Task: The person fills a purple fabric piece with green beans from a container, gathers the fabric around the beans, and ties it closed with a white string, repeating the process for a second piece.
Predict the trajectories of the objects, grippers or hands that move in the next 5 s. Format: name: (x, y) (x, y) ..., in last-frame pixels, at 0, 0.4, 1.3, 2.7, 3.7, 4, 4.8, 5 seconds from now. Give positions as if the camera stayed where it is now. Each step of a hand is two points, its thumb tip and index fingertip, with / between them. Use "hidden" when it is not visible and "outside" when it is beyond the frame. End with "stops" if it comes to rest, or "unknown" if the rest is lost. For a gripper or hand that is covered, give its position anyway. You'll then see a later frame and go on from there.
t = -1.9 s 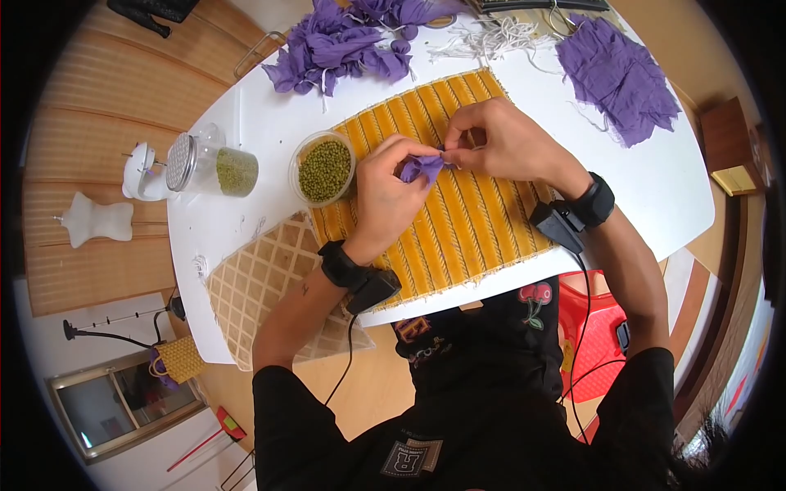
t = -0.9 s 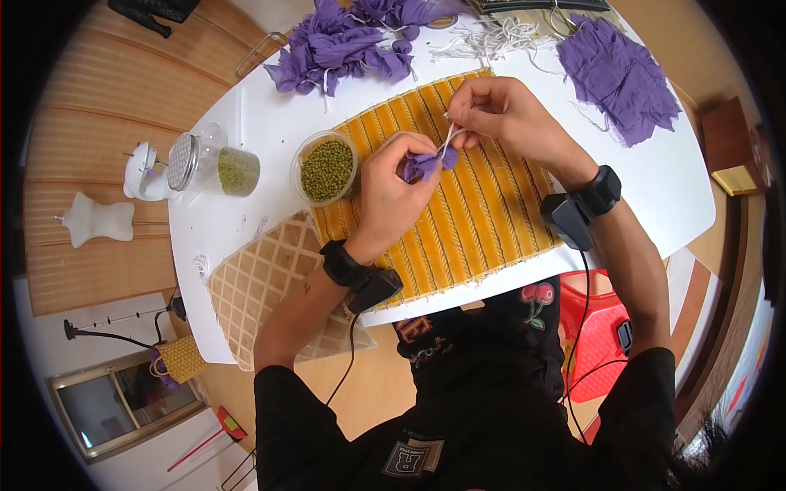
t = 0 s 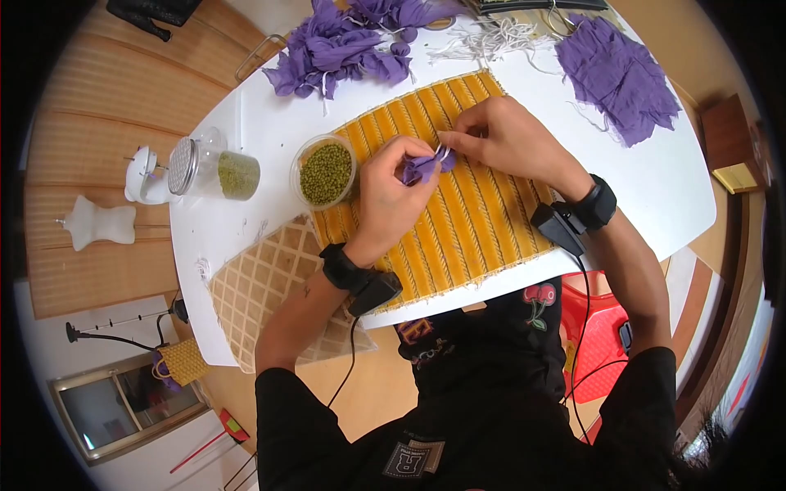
right hand: (452, 142)/(462, 144) (445, 143)/(448, 142) (451, 139)/(450, 137) (443, 146)/(436, 146) (449, 147)/(436, 136) (446, 146)/(436, 136) (459, 142)/(448, 132) (462, 154)/(458, 148)

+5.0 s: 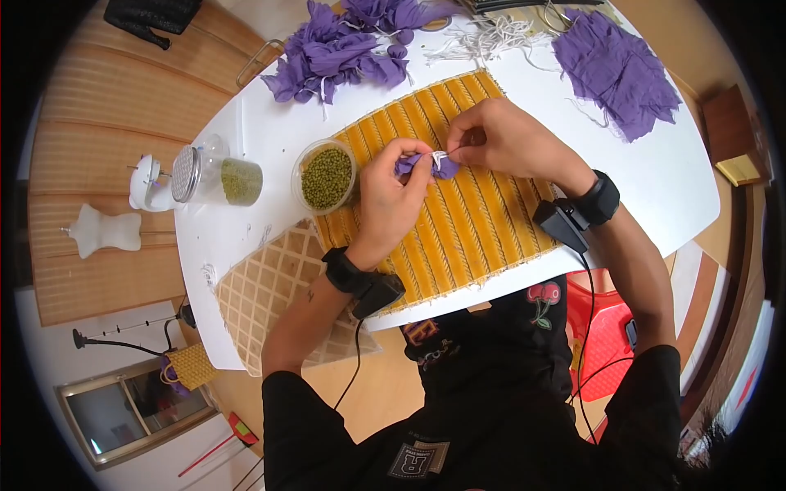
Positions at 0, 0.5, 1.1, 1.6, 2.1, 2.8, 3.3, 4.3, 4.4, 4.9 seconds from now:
white string: (438, 157) (436, 156) (441, 158) (442, 159) (434, 163) (436, 166) (440, 173) (455, 190) (455, 188) (458, 172)
left hand: (428, 159)/(428, 151) (421, 154)/(422, 149) (427, 159)/(428, 148) (433, 160)/(431, 155) (418, 151)/(421, 149) (422, 152)/(423, 149) (424, 152)/(426, 147) (432, 157)/(436, 153) (428, 153)/(434, 148) (410, 144)/(416, 130)
right hand: (461, 155)/(457, 149) (467, 167)/(467, 165) (464, 166)/(467, 164) (456, 171)/(465, 164) (459, 181)/(463, 175) (460, 189)/(470, 185) (462, 200)/(474, 197) (455, 179)/(450, 178) (455, 176)/(450, 176) (453, 161)/(457, 171)

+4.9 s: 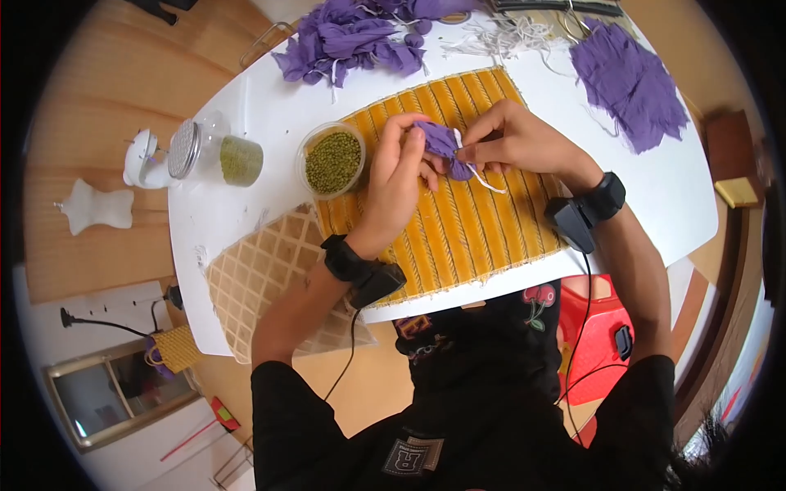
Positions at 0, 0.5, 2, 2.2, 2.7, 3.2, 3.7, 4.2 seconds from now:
purple fabric pouch: (442, 147) (311, 136) (435, 138) (446, 125) (439, 122) (451, 121) (439, 127) (472, 104)
white string: (470, 167) (322, 134) (462, 153) (461, 154) (454, 143) (462, 137) (464, 130) (459, 135)
left hand: (424, 134)/(430, 120) (430, 144)/(429, 129) (435, 147)/(432, 133) (425, 140)/(414, 126) (453, 157)/(447, 156) (456, 160)/(451, 167) (455, 162)/(452, 166) (450, 158)/(447, 147)
right hand: (467, 155)/(469, 166) (347, 127)/(351, 118) (460, 120)/(470, 135) (461, 117)/(469, 134) (464, 121)/(459, 135) (478, 102)/(473, 113) (454, 135)/(462, 139) (473, 115)/(470, 119)

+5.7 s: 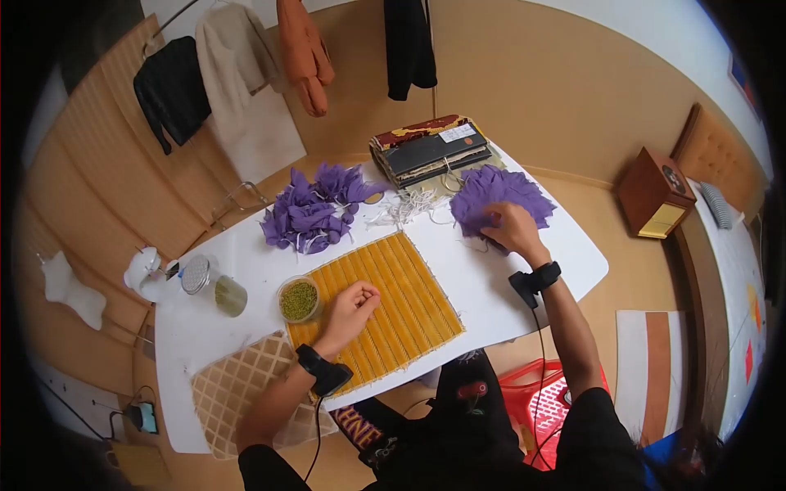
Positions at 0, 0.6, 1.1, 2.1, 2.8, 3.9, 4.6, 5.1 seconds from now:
purple fabric square: hidden hidden hidden (420, 243) (366, 300) (367, 309) (360, 316) (353, 321)
bunch of purple fabric pieces: (499, 196) (498, 196) (494, 196) (469, 191) (416, 247) (468, 204) (412, 223) (412, 223)
left hand: (378, 299)/(378, 298) (380, 299)/(379, 300) (379, 297)/(380, 298) (366, 296)/(371, 299) (334, 272)/(371, 270) (332, 274)/(375, 281) (341, 282)/(365, 283) (337, 288)/(355, 285)
right hand: (486, 228)/(486, 219) (485, 231)/(484, 228) (486, 227)/(485, 223) (463, 149)/(467, 156) (392, 235)/(390, 230) (467, 187)/(470, 182) (303, 303)/(287, 299) (306, 302)/(293, 302)

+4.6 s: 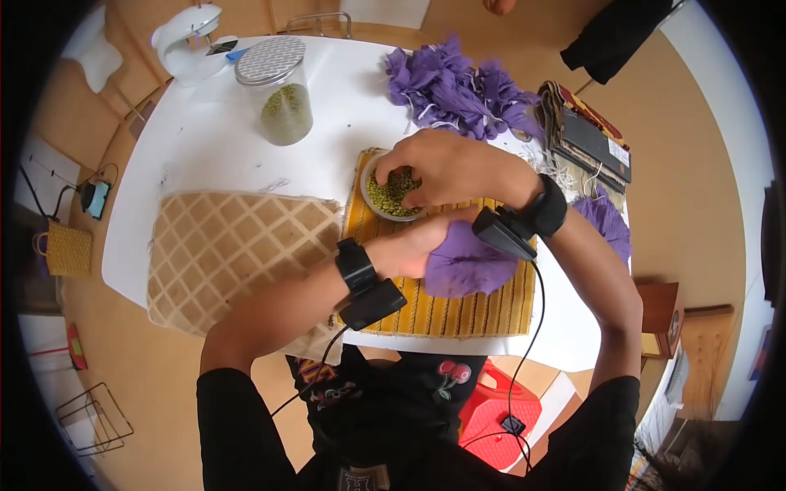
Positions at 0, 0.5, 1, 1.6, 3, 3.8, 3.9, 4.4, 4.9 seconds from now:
handful of green beans: hidden hidden (403, 171) (403, 171) (465, 236) (456, 246) stops
left hand: (474, 209)/(501, 233) (475, 216)/(499, 232) (475, 213)/(499, 236) (479, 214)/(503, 240) (457, 194)/(490, 226) (461, 195)/(486, 222) (460, 195)/(487, 222) (460, 201)/(489, 225) (460, 197)/(495, 227)
right hand: (412, 200)/(391, 178) (406, 195)/(385, 181) (406, 186)/(397, 176) (402, 184)/(397, 180) (469, 246)/(460, 240) (480, 232)/(463, 234) (478, 229)/(462, 228) (482, 225)/(475, 217) (479, 215)/(474, 205)

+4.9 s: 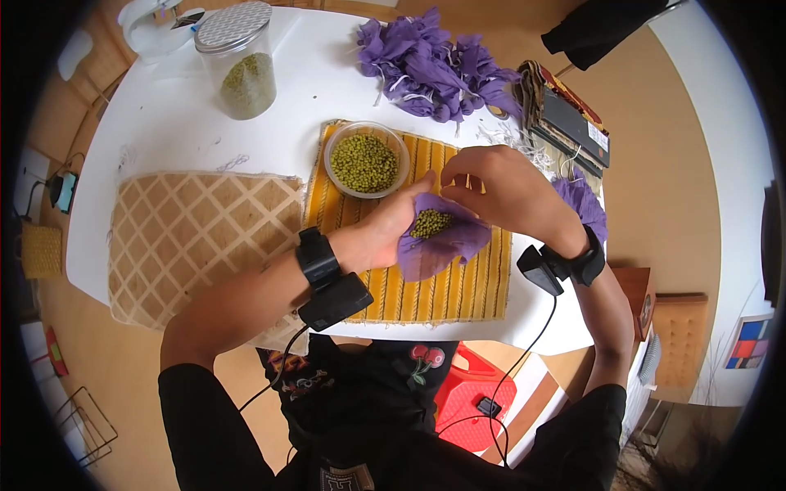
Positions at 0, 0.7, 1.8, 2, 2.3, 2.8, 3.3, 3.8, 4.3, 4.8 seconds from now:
purple fabric square: (437, 239) (429, 242) (436, 239) (434, 239) (431, 239) (427, 241) (424, 246) (411, 228) (418, 216) (457, 225)
handful of green beans: (429, 223) (424, 225) (427, 225) (428, 225) (426, 227) (423, 228) (419, 236) hidden hidden hidden
left hand: (434, 173)/(471, 205) (434, 184)/(453, 208) (439, 186)/(468, 210) (434, 183)/(465, 214) (429, 181)/(458, 210) (436, 180)/(465, 209) (437, 184)/(454, 196) (427, 173)/(448, 196) (420, 167)/(446, 197) (446, 172)/(470, 197)
right hand: (455, 192)/(450, 182) (369, 171)/(359, 159) (443, 194)/(431, 184) (394, 148)/(387, 140) (375, 157)/(364, 146) (381, 155)/(376, 147) (420, 221)/(416, 186) (423, 245)/(422, 216) (436, 225)/(436, 214) (465, 214)/(468, 202)

